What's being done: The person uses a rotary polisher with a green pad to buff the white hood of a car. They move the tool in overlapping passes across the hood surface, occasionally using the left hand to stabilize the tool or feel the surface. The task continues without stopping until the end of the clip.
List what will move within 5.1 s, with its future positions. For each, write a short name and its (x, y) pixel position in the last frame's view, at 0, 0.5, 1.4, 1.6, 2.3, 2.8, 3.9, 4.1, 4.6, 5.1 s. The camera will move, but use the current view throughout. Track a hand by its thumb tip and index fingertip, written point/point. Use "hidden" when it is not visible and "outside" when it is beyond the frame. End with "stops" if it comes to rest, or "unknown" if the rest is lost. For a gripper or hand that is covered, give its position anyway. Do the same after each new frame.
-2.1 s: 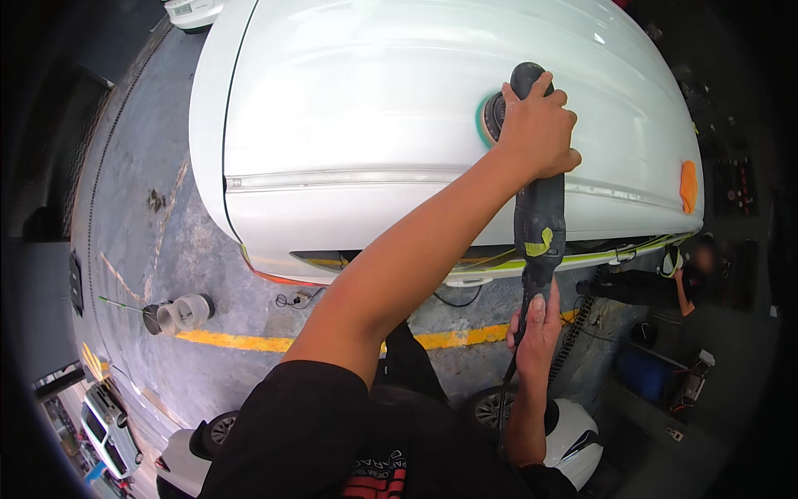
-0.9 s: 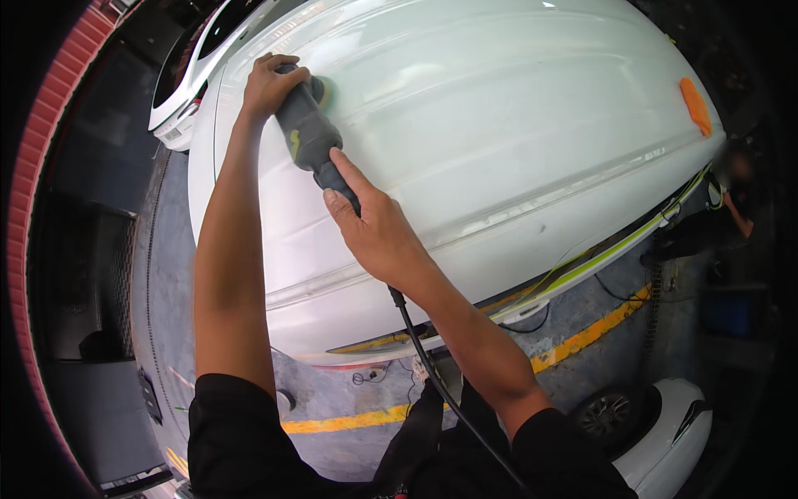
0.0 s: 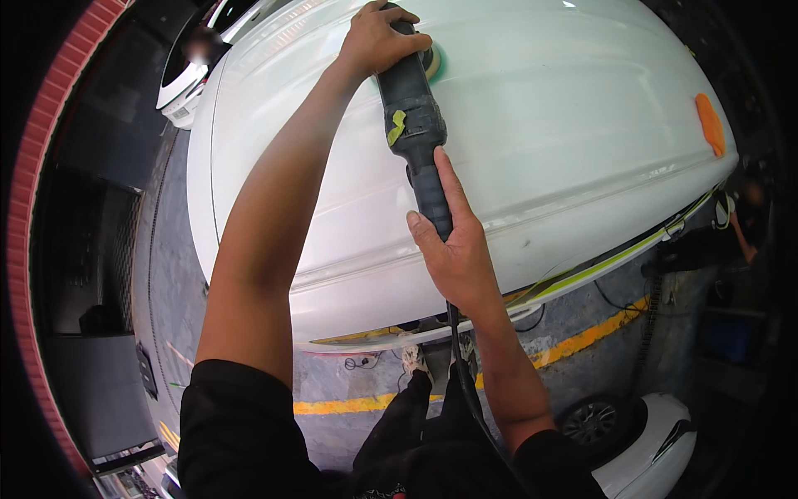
black corded polisher with green pad: (411, 112) (338, 135) (273, 165) (324, 141) (313, 138) (280, 137) (406, 88) (355, 121) (515, 70) (471, 85)
left hand: (416, 45)/(407, 19) (342, 73)/(337, 46) (272, 108)/(271, 80) (333, 81)/(333, 46) (312, 80)/(309, 52) (268, 88)/(264, 78) (407, 35)/(397, 16) (357, 57)/(350, 38) (523, 24)/(511, 3) (481, 31)/(471, 5)
right hand: (409, 215)/(440, 148) (342, 243)/(366, 180) (284, 271)/(300, 213) (316, 252)/(346, 197) (321, 242)/(341, 185) (309, 214)/(317, 167) (423, 181)/(441, 137) (372, 223)/(393, 168) (530, 156)/(540, 126) (484, 174)/(496, 139)

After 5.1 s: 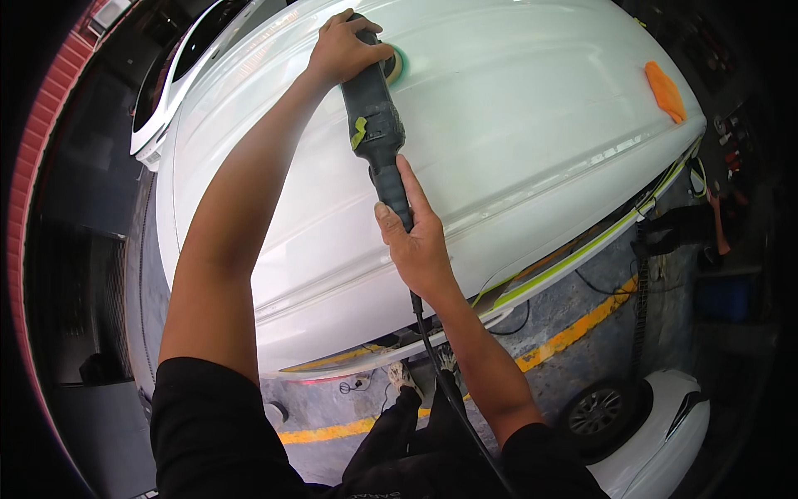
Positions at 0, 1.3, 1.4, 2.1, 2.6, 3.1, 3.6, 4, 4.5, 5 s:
black corded polisher with green pad: (372, 112) (222, 244) (252, 214) (349, 215) (209, 306) (290, 263) (421, 201) (291, 265) (415, 195) (276, 268)
left hand: (384, 53)/(375, 27) (216, 183)/(214, 163) (250, 151)/(248, 132) (352, 146)/(340, 104) (195, 256)/(184, 231) (282, 198)/(269, 166) (427, 132)/(405, 99) (279, 197)/(265, 168) (418, 128)/(399, 101) (268, 200)/(254, 179)
right hand: (377, 204)/(398, 163) (238, 336)/(246, 285) (269, 319)/(282, 264) (380, 336)/(395, 285) (242, 382)/(246, 336) (339, 369)/(346, 318) (465, 327)/(482, 272) (341, 366)/(351, 310) (466, 324)/(483, 266) (324, 368)/(335, 313)

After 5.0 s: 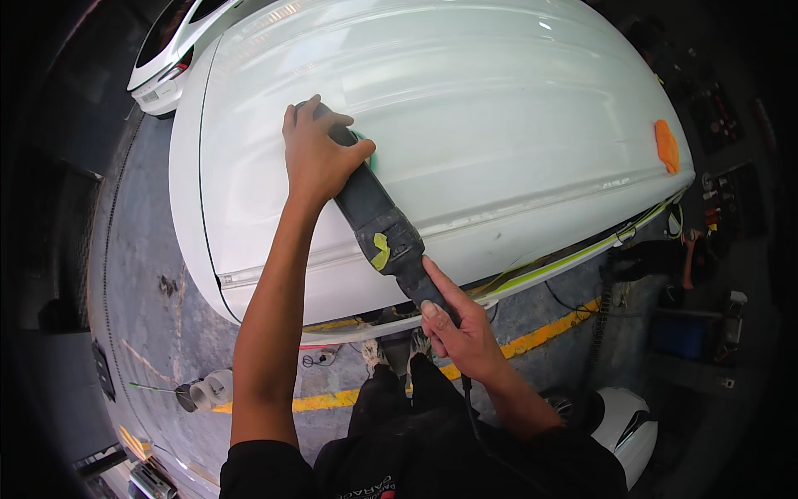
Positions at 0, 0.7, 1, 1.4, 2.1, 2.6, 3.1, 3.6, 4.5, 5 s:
black corded polisher with green pad: (372, 212) (485, 170) (428, 154) (317, 182) (389, 159) (504, 186) (376, 221) (253, 271) (266, 245) (425, 168)
left hand: (366, 147)/(347, 124) (494, 119)/(482, 92) (438, 102)/(429, 74) (309, 125)/(300, 98) (389, 101)/(383, 73) (523, 138)/(514, 109) (375, 163)/(367, 132) (233, 224)/(221, 197) (283, 248)/(277, 239) (443, 196)/(420, 179)
right hand: (426, 309)/(427, 262) (505, 258)/(515, 228) (446, 244)/(461, 211) (348, 266)/(358, 227) (412, 245)/(422, 208) (512, 278)/(525, 247) (408, 316)/(419, 275) (300, 347)/(301, 301) (337, 330)/(345, 291) (491, 289)/(494, 263)

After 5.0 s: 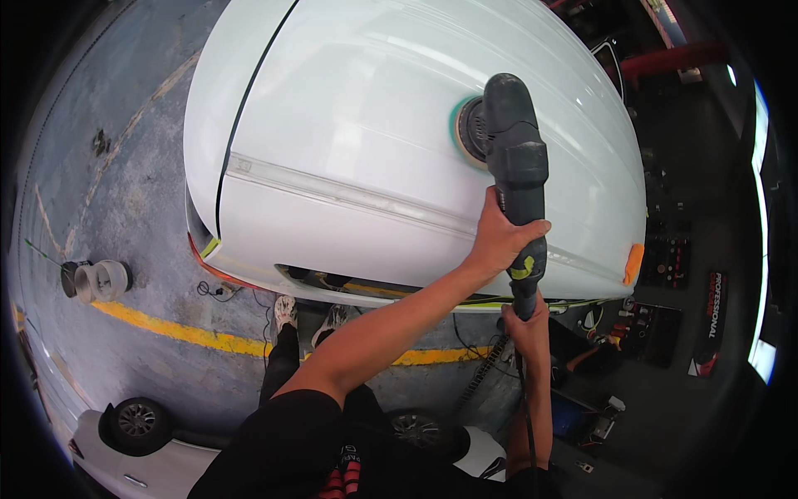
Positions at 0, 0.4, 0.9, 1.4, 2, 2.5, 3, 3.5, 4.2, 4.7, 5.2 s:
black corded polisher with green pad: (519, 185) (467, 146) (469, 135) (501, 186) (400, 165) (414, 162) (442, 177) (328, 151) (405, 213) (539, 229) (505, 171)
left hand: (549, 224)/(516, 192) (507, 169)/(466, 148) (507, 153)/(462, 133) (521, 223)/(490, 188) (424, 212)/(414, 192) (435, 210)/(425, 193) (460, 221)/(450, 194) (351, 180)/(345, 175) (426, 223)/(406, 204) (565, 252)/(534, 223) (539, 200)/(506, 168)
right hand: (504, 309)/(512, 288) (504, 256)/(501, 237) (518, 237)/(515, 226) (457, 311)/(463, 302) (322, 289)/(340, 279) (321, 275)/(339, 270) (349, 283)/(362, 278) (313, 315)/(337, 276) (428, 381)/(446, 320) (525, 360)/(540, 326) (519, 287)/(526, 279)

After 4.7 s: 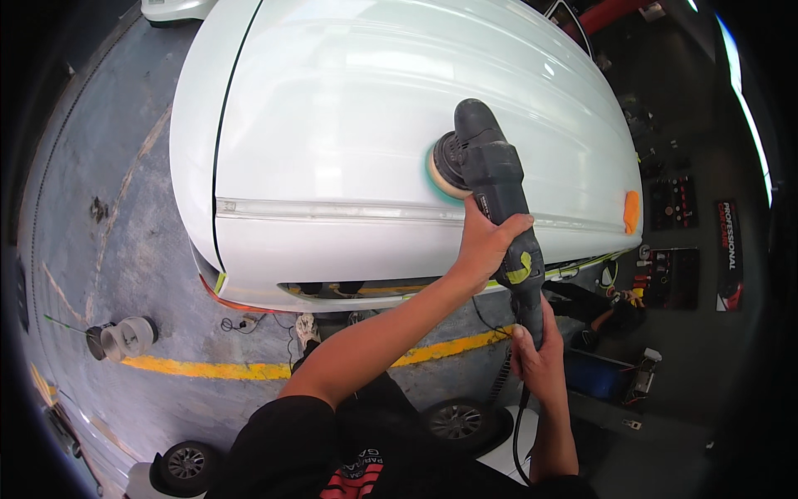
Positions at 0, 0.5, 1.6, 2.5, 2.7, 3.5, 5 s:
black corded polisher with green pad: (503, 200) (462, 154) (441, 125) (494, 146) (516, 150) (471, 133) (473, 137)
left hand: (530, 215)/(499, 194) (494, 173)/(461, 151) (473, 135)/(432, 117) (527, 160)/(489, 136) (549, 171)/(513, 143) (507, 153)/(466, 128) (504, 153)/(464, 128)
right hand: (516, 325)/(528, 290) (505, 258)/(510, 249) (516, 191)/(518, 179) (546, 214)/(549, 204) (560, 222)/(563, 212) (534, 199)/(537, 189) (533, 206)/(536, 194)

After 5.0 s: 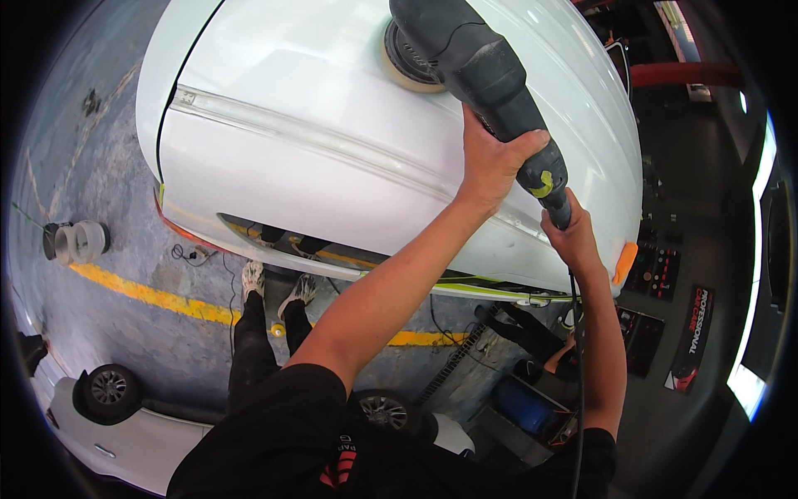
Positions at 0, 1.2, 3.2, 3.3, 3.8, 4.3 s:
black corded polisher with green pad: (505, 110) (472, 134) (447, 138) (402, 113) (436, 128) (471, 145)
left hand: (545, 133)/(502, 92) (487, 167)/(468, 129) (462, 167)/(458, 139) (416, 144)/(416, 129) (456, 153)/(443, 133) (485, 171)/(471, 140)
right hand: (544, 215)/(551, 203) (383, 263)/(395, 263) (330, 250)/(354, 243) (295, 247)/(325, 235) (350, 267)/(372, 260) (379, 265)/(399, 259)

